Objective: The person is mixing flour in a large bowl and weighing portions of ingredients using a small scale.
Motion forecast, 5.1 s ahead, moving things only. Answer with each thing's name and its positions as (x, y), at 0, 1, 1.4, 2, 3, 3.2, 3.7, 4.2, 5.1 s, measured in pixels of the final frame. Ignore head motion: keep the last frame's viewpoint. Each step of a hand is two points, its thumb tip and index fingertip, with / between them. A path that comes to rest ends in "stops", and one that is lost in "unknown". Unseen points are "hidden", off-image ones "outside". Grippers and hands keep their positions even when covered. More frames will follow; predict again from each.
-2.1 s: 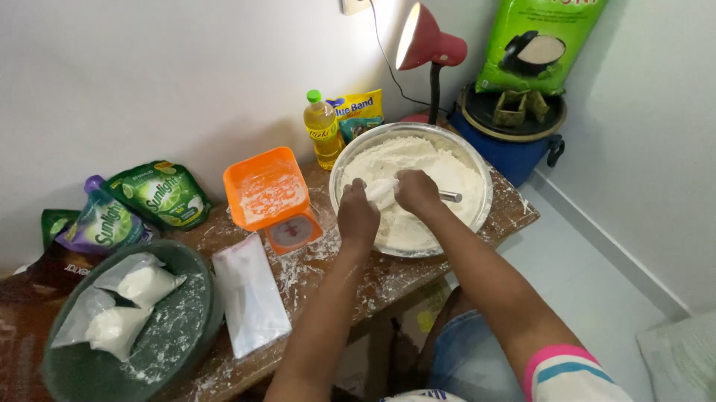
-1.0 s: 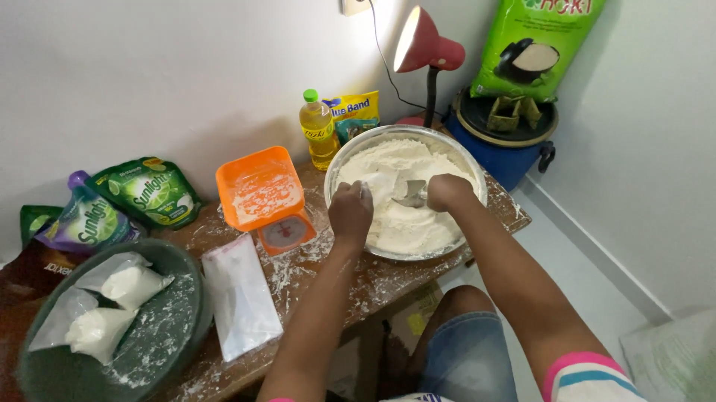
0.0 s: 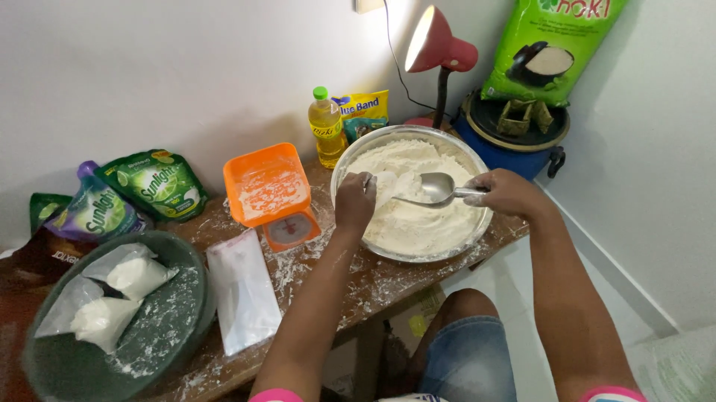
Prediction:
clear plastic flour bag: (387, 186) (373, 184) (369, 184) (367, 190) (375, 192) stops
metal scoop: (432, 190) (386, 184) (382, 180) (386, 162) (407, 187) (412, 185) (413, 176) (384, 186) (412, 196)
left hand: (373, 179)/(371, 179) (369, 174)/(369, 176) (365, 174)/(365, 177) (356, 176)/(355, 180) (357, 186)/(359, 190) (364, 189)/(358, 188) (360, 183)/(360, 186) (369, 183)/(367, 185) (361, 182)/(360, 183)
right hand: (465, 200)/(464, 190) (393, 162)/(393, 161) (389, 158)/(390, 152) (412, 146)/(417, 142) (429, 196)/(426, 190) (439, 195)/(435, 183) (457, 183)/(458, 165) (403, 175)/(402, 166) (434, 198)/(434, 195)

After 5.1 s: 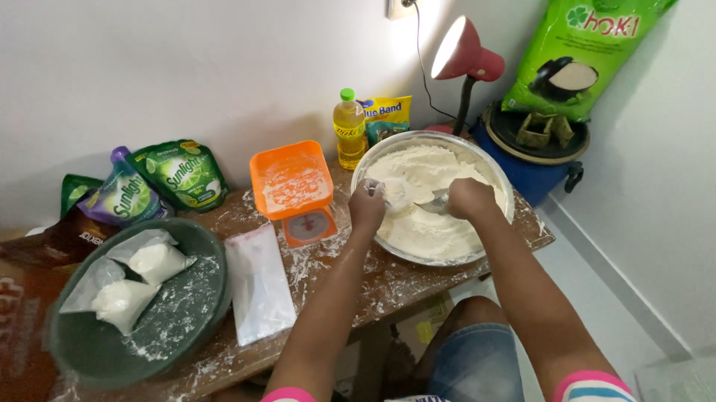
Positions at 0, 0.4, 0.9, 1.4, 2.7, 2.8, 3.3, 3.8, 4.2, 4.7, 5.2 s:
clear plastic flour bag: (395, 195) (395, 196) (389, 176) (364, 143) (284, 155) (284, 155) (285, 157) (289, 161) stops
left hand: (382, 186)/(381, 187) (379, 185)/(378, 188) (370, 157)/(370, 159) (339, 126)/(336, 138) (257, 143)/(263, 147) (257, 144)/(263, 147) (258, 147)/(266, 151) (263, 147)/(269, 158) (263, 151)/(267, 158) stops
right hand: (453, 206)/(453, 204) (415, 195)/(409, 190) (409, 155)/(409, 157) (384, 118)/(381, 119) (299, 128)/(304, 133) (298, 129)/(303, 132) (299, 132)/(304, 133) (299, 139)/(310, 139) stops

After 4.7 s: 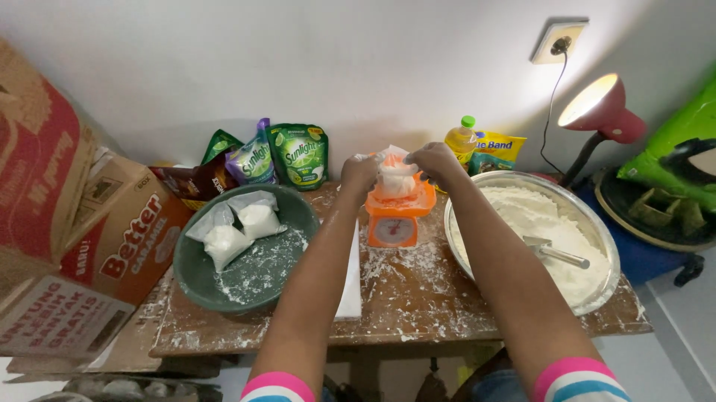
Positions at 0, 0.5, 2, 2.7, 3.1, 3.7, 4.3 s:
clear plastic flour bag: (395, 174) (396, 175) (495, 213) (507, 256) (508, 253) (513, 254) (514, 255)
metal scoop: (537, 246) (537, 246) (537, 246) (537, 246) (558, 261) (581, 267) (564, 266)
left hand: (378, 157)/(377, 162) (380, 159)/(378, 163) (487, 198)/(478, 200) (507, 255)/(495, 246) (492, 255)/(490, 242) (500, 244)/(497, 241) (505, 245)/(500, 239)
right hand: (408, 158)/(415, 158) (410, 159)/(415, 160) (515, 196)/(514, 196) (521, 249)/(520, 244) (561, 270)/(559, 270) (592, 279)/(590, 280) (559, 270)/(565, 274)

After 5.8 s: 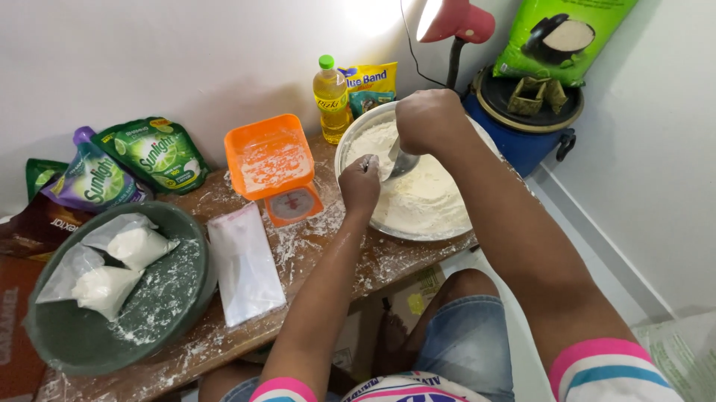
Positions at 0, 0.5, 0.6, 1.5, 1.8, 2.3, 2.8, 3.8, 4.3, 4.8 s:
clear plastic flour bag: (384, 170) (383, 173) (384, 173) (381, 176) (380, 173) (379, 162) (378, 173) (378, 158) (321, 98) (247, 122)
metal scoop: (401, 160) (428, 133) (441, 138) (384, 178) stops
left hand: (374, 161)/(374, 158) (365, 158)/(367, 177) (368, 160)/(367, 157) (367, 159)/(365, 156) (367, 151)/(365, 147) (365, 148)/(356, 140) (355, 162)/(353, 161) (355, 141)/(352, 140) (283, 74)/(288, 78) (209, 103)/(214, 102)
right hand: (418, 131)/(415, 138) (440, 128)/(465, 134) (467, 133)/(470, 139) (391, 161)/(391, 161) (392, 168)/(392, 169) (401, 143)/(399, 145) (394, 145)/(397, 145) (397, 131)/(397, 131) (343, 55)/(343, 59) (267, 85)/(270, 90)

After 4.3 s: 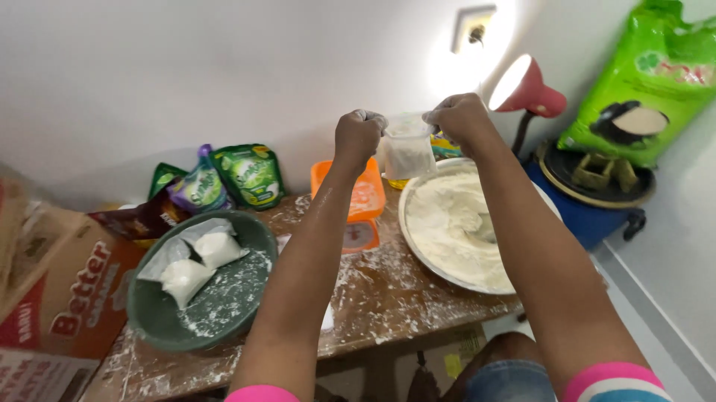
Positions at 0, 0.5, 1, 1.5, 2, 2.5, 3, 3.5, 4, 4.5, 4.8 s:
clear plastic flour bag: (407, 148) (339, 160) (342, 171) (342, 171) (344, 172) (343, 172) (344, 172) (344, 172) (344, 172) (345, 168) (358, 155)
left hand: (381, 125)/(384, 129) (314, 141)/(317, 140) (318, 157)/(320, 155) (319, 159)/(320, 157) (322, 160)/(322, 159) (322, 162)/(323, 161) (324, 161)/(324, 160) (323, 161)/(323, 159) (322, 159)/(324, 159) (324, 152)/(327, 152) (336, 137)/(338, 140)
right hand: (433, 116)/(432, 119) (362, 132)/(362, 136) (359, 142)/(360, 147) (362, 146)/(363, 151) (361, 147)/(364, 151) (361, 148)/(364, 152) (360, 148)/(364, 153) (360, 149)/(364, 153) (360, 150)/(363, 153) (369, 142)/(366, 145) (378, 129)/(380, 130)

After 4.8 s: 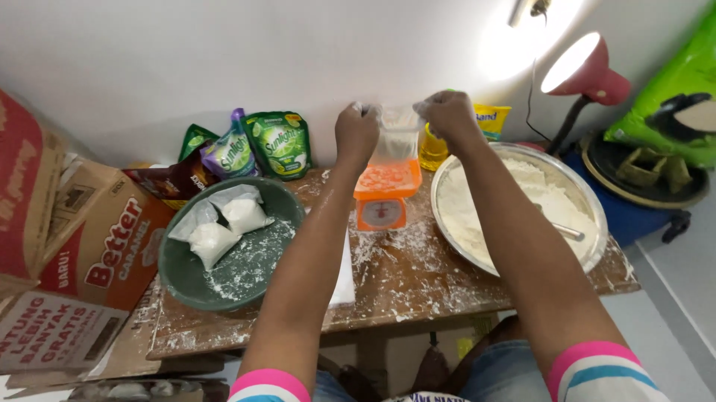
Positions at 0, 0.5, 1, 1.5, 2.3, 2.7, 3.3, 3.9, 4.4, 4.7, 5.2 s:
clear plastic flour bag: (397, 134) (464, 152) (478, 186) (493, 205) (488, 210) (493, 214) (495, 209) (492, 201) (482, 199) stops
metal scoop: (541, 217) (541, 217) (541, 217) (541, 217) (520, 213) (547, 204) (534, 217) (509, 205) (511, 196) (521, 186) (558, 196)
left hand: (378, 112)/(378, 116) (447, 126)/(445, 134) (465, 173)/(461, 177) (479, 204)/(473, 197) (468, 199)/(467, 202) (482, 198)/(477, 202) (482, 192)/(480, 193) (488, 194)/(488, 194) (478, 186)/(477, 188) stops
right hand: (422, 107)/(423, 108) (494, 120)/(493, 125) (499, 162)/(498, 164) (506, 196)/(505, 194) (532, 229)/(533, 230) (566, 224)/(567, 223) (568, 230)/(568, 224) (519, 197)/(525, 190) (526, 177)/(520, 176) (551, 169)/(543, 172) (577, 195)/(583, 198)

